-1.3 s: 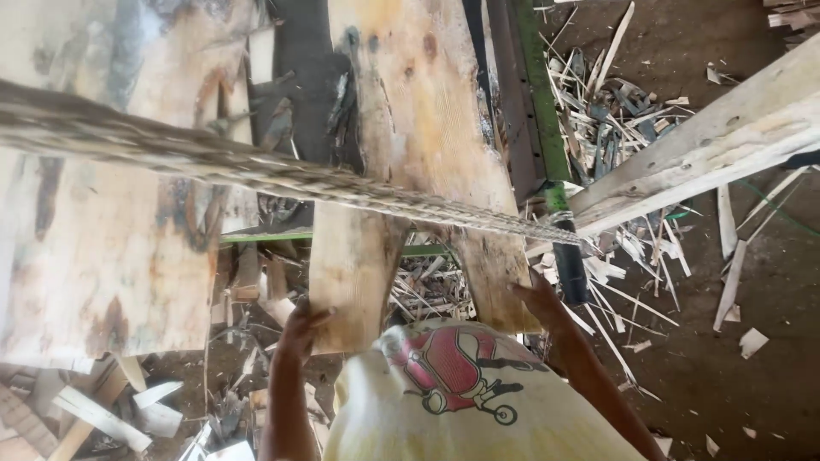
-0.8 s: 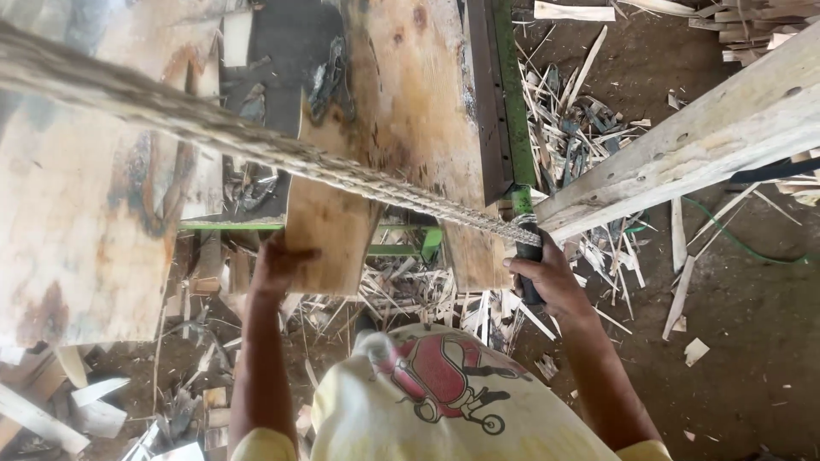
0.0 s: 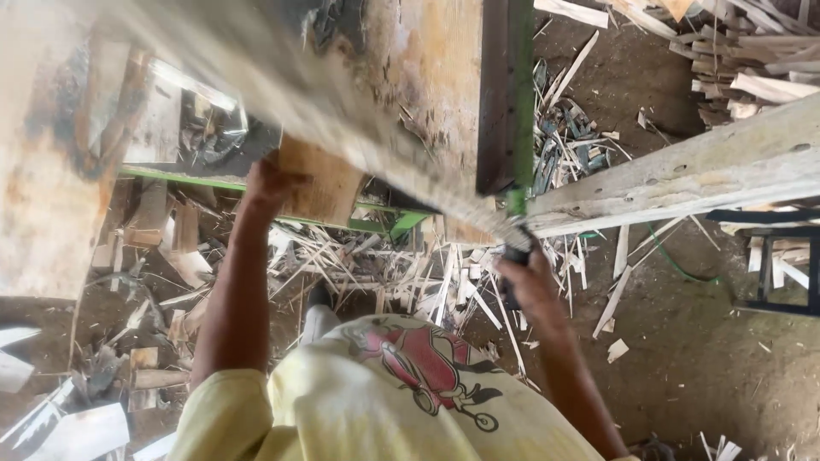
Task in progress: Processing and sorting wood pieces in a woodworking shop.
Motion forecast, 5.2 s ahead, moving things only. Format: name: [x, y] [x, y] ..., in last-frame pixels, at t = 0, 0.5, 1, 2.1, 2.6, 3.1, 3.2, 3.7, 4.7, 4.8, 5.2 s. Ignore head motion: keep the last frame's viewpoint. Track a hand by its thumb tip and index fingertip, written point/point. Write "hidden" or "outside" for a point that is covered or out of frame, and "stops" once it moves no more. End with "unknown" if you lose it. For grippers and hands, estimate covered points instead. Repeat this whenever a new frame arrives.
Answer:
large forked wood veneer sheet: [404, 77] [400, 79] [405, 79] [418, 85] [399, 77] [424, 43] [429, 42] [446, 59] [383, 111] [385, 119] [387, 94]
green cutter lever with black handle: [519, 109] [527, 114] [506, 131] [536, 102] stops
long pale veneer strip: hidden hidden hidden hidden [494, 117] [591, 118] [598, 111] outside [95, 32] stops
left hand: [310, 182]/[300, 160] [318, 192]/[304, 167] [299, 187]/[283, 171] [444, 151]/[409, 120] [430, 157]/[394, 127] [448, 155]/[425, 126] [468, 143]/[452, 117] [234, 42]/[237, 46] [228, 271]/[207, 262] [240, 259]/[213, 247] [444, 125]/[417, 99]
right hand: [493, 264]/[514, 233] [497, 266]/[508, 251] [476, 267]/[485, 248] [453, 233]/[444, 233] [461, 240]/[460, 238] [575, 233]/[585, 201] [588, 230]/[600, 191] [540, 194]/[546, 149] [416, 246]/[421, 238] [403, 245]/[409, 238] [388, 254]/[394, 248]

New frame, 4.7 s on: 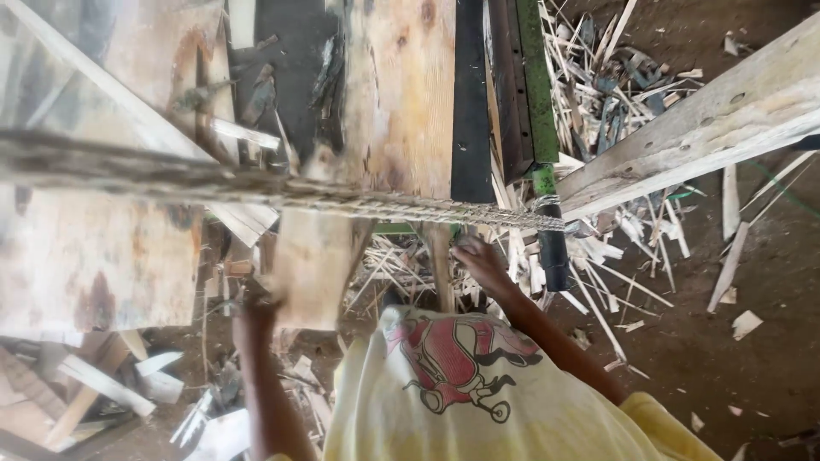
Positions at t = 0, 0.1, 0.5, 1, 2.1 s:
large forked wood veneer sheet: [395, 128] [398, 135] [392, 114] [397, 105] [440, 136]
left hand: [290, 303]/[272, 298] [298, 291]/[274, 284] [455, 128]/[425, 108] [434, 107]/[430, 110] [362, 261]/[355, 254]
right hand: [455, 249]/[460, 240] [442, 250]/[448, 242] [426, 263]/[431, 256] [416, 275]/[416, 263] [502, 269]/[503, 253]

